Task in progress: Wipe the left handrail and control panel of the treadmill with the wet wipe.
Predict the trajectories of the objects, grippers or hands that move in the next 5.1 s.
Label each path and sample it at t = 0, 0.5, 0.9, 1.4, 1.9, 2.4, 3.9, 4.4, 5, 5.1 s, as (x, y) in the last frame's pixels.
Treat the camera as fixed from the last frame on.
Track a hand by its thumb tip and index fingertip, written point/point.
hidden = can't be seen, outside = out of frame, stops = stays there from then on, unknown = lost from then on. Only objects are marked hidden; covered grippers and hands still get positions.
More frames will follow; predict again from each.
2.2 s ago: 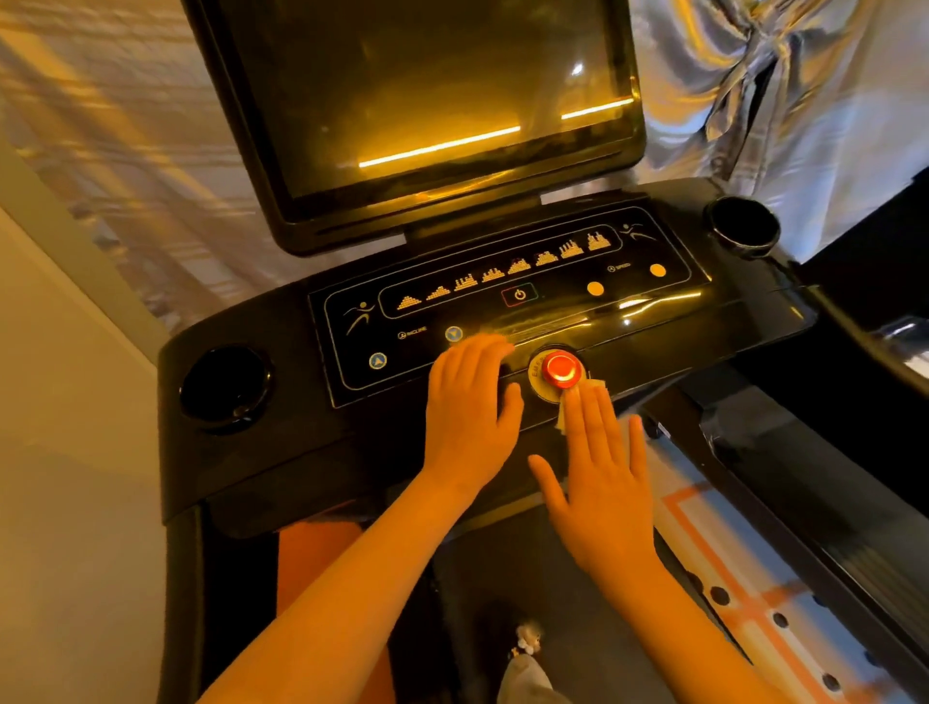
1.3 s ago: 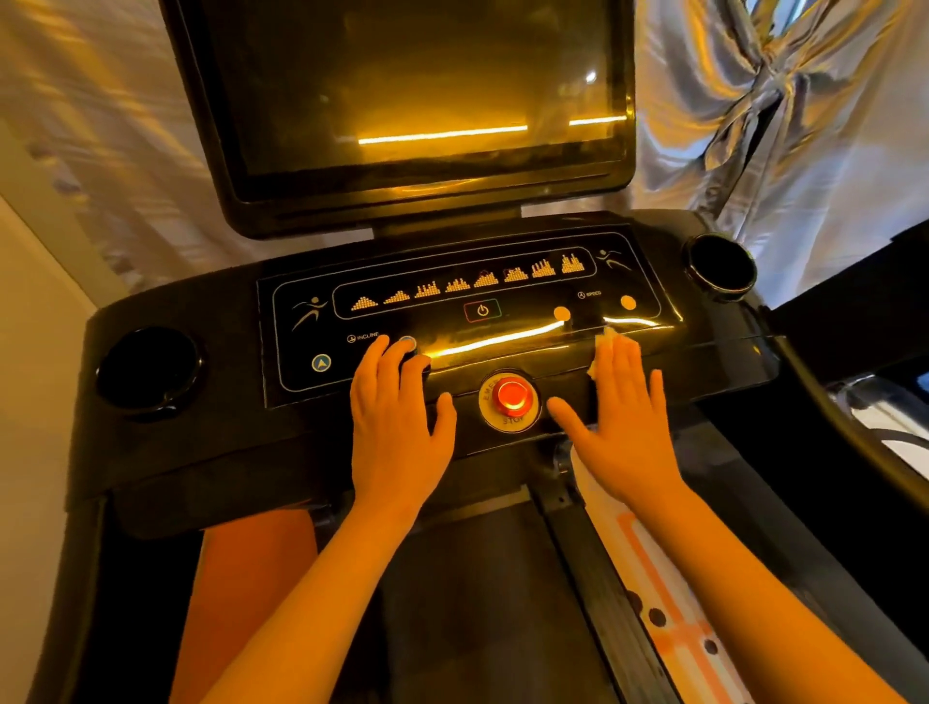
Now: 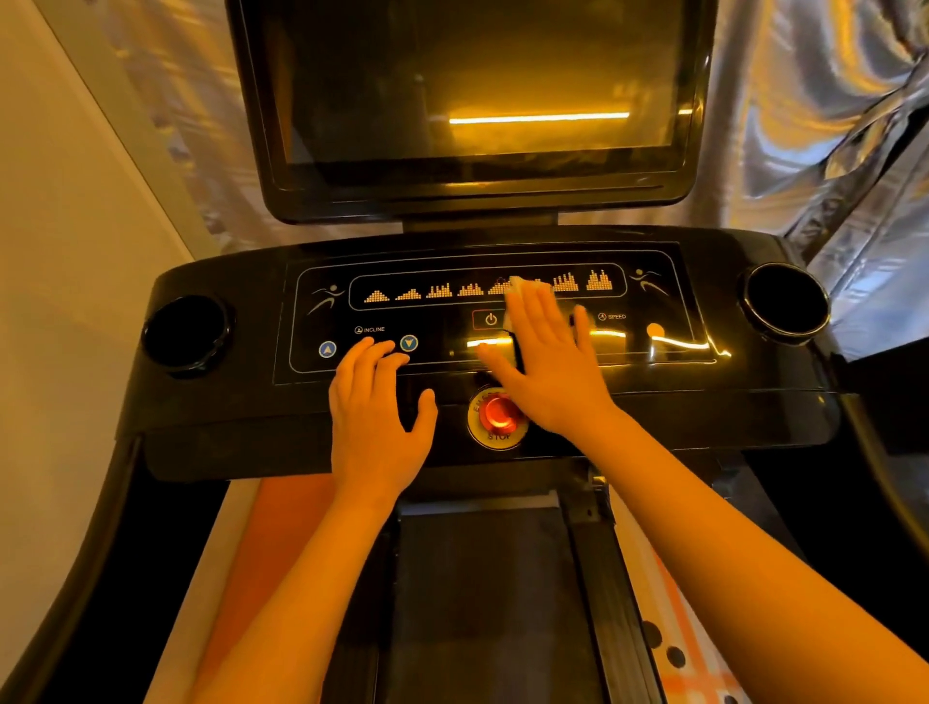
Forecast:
white wet wipe: (518, 296) (553, 261) (469, 267) (461, 242) (667, 257) (665, 264) (727, 378) (724, 393) (727, 408) (741, 404)
left hand: (427, 384)/(404, 355) (425, 386)/(405, 356) (423, 388)/(404, 357) (421, 387)/(403, 358) (425, 388)/(403, 358) (423, 388)/(404, 358) (541, 399)/(522, 365) (630, 402)/(616, 370) (660, 394)/(641, 363) (659, 393)/(642, 363)
right hand: (478, 346)/(512, 281) (522, 301)/(552, 244) (443, 328)/(463, 247) (422, 294)/(452, 227) (621, 284)/(669, 238) (624, 298)/(665, 243) (688, 417)/(729, 359) (694, 442)/(719, 379) (694, 465)/(714, 394) (719, 455)/(738, 391)

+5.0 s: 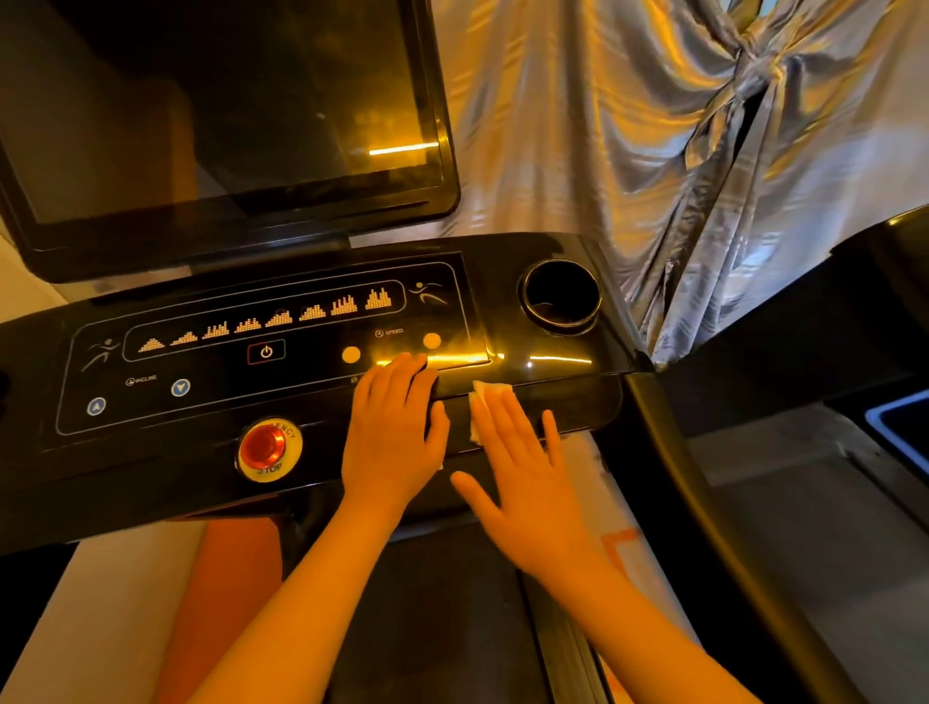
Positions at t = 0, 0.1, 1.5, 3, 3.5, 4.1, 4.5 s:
white wet wipe: (486, 406) (508, 400) (490, 321) (553, 243) (463, 258) (395, 263) (540, 239)
right hand: (454, 468)/(479, 394) (489, 454)/(508, 387) (461, 368)/(484, 307) (564, 261)/(541, 239) (456, 302)/(452, 249) (394, 305)/(382, 255) (549, 253)/(530, 229)

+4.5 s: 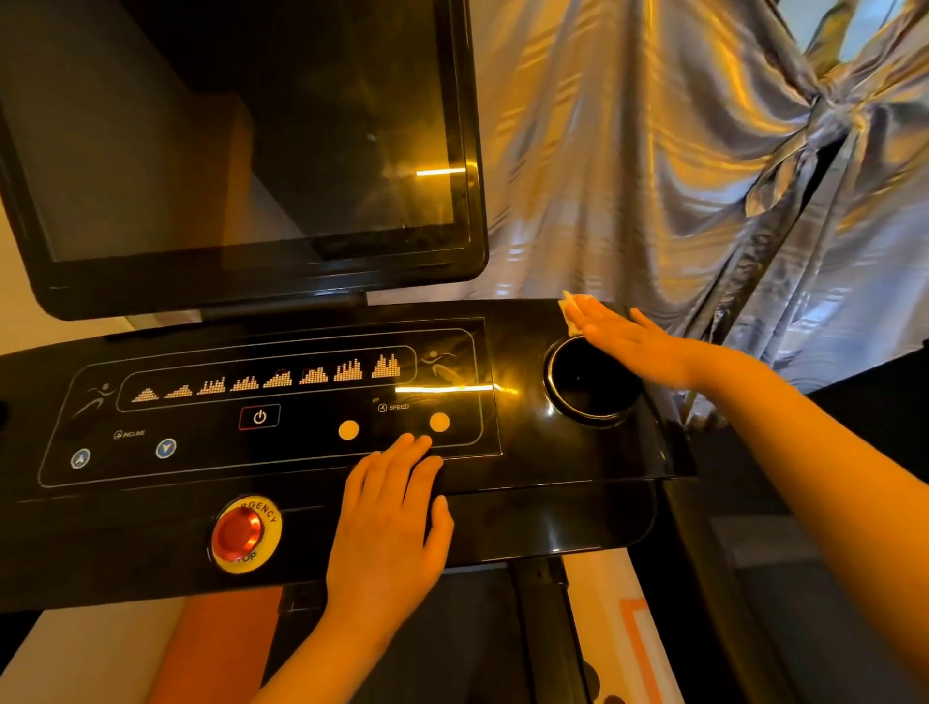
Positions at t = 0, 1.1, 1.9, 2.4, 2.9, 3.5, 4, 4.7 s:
white wet wipe: (575, 312) (652, 409) (665, 362) (627, 320) (623, 320) (618, 320) (594, 447) (519, 439)
right hand: (583, 330)/(564, 298) (629, 439)/(650, 387) (651, 378)/(661, 349) (626, 348)/(629, 305) (631, 334)/(637, 337) (629, 348)/(618, 309) (574, 493)/(588, 428) (517, 481)/(517, 423)

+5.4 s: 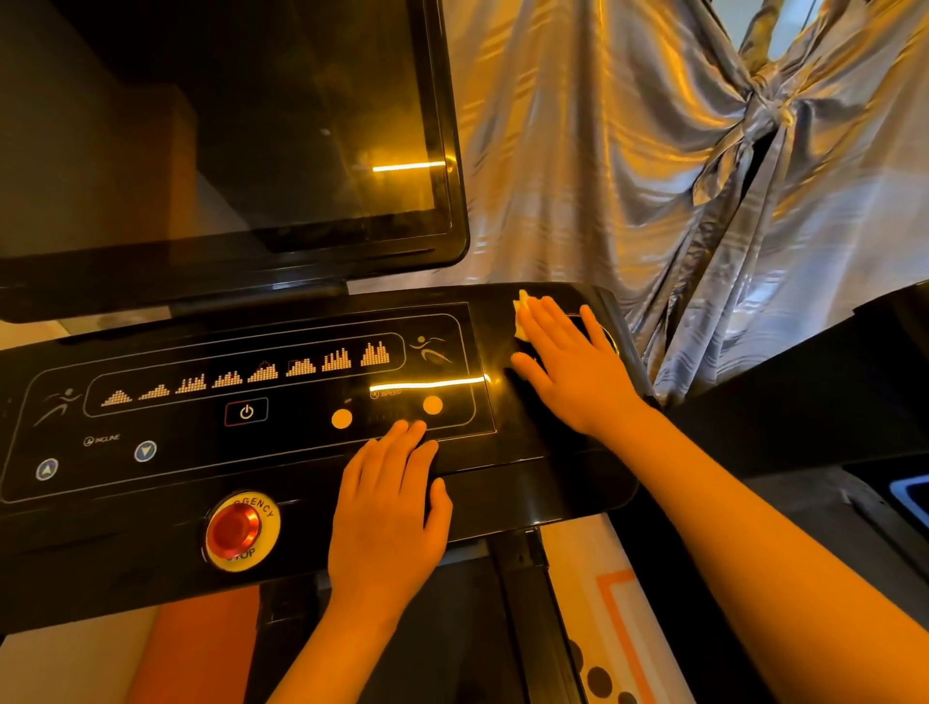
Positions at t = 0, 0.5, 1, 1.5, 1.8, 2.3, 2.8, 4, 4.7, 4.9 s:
white wet wipe: (525, 315) (602, 339) (541, 371) (550, 305) (595, 331) (607, 376) (349, 462) (79, 490) outside outside
left hand: (435, 476)/(427, 441) (436, 478)/(426, 443) (436, 477)/(425, 442) (434, 476)/(426, 443) (432, 476)/(424, 442) (435, 479)/(428, 445) (240, 536)/(234, 474) outside outside outside
right hand: (515, 352)/(523, 299) (589, 394)/(602, 325) (528, 433)/(537, 367) (543, 341)/(547, 291) (595, 361)/(590, 313) (610, 400)/(604, 371) (364, 487)/(355, 454) (108, 514)/(101, 455) outside outside

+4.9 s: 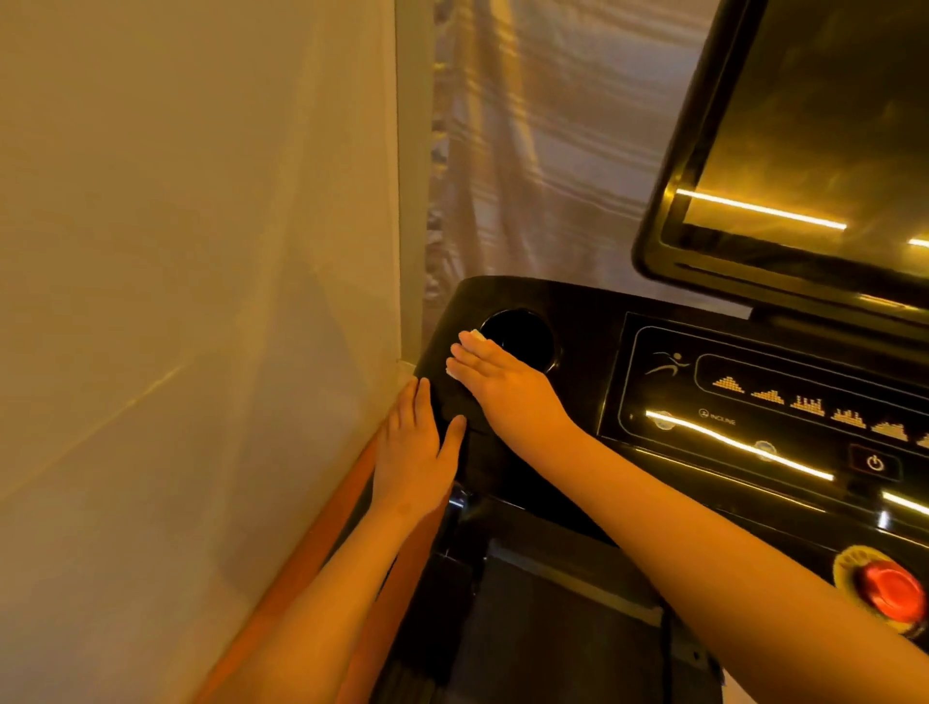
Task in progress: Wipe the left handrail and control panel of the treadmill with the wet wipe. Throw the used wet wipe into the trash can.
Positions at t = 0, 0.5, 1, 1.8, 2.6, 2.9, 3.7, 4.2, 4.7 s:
white wet wipe: (470, 344) (502, 305) (529, 368) (508, 305) (471, 422) (486, 450) outside hidden hidden
left hand: (456, 412)/(419, 373) (457, 413)/(420, 371) (457, 411)/(420, 373) (458, 412)/(420, 372) (458, 414)/(422, 374) (434, 489)/(417, 450) outside unknown
right hand: (481, 396)/(454, 358) (526, 325)/(498, 288) (551, 408)/(525, 371) (518, 311)/(500, 292) (506, 452)/(479, 428) (504, 458)/(481, 447) outside unknown

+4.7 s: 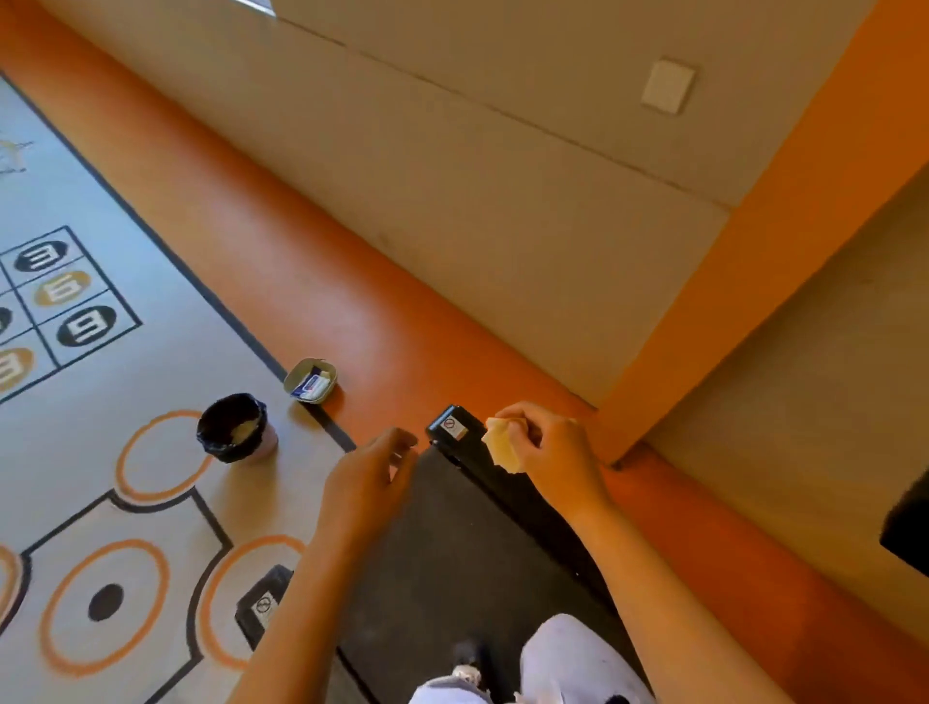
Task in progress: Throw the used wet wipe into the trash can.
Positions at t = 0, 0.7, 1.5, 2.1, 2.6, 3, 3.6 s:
white wet wipe: (502, 443) (330, 319) (152, 300) (155, 357) (140, 343) (132, 354) (159, 369)
left hand: (415, 452)/(418, 439) (270, 387)/(268, 385) (70, 347)/(80, 348) (142, 377)/(143, 375) (106, 377)/(109, 377) (74, 389)/(81, 389) (98, 376)/(105, 377)
right hand: (508, 423)/(496, 421) (321, 302)/(319, 306) (148, 286)/(142, 289) (151, 346)/(144, 351) (141, 334)/(138, 339) (137, 350)/(134, 351) (162, 377)/(166, 365)

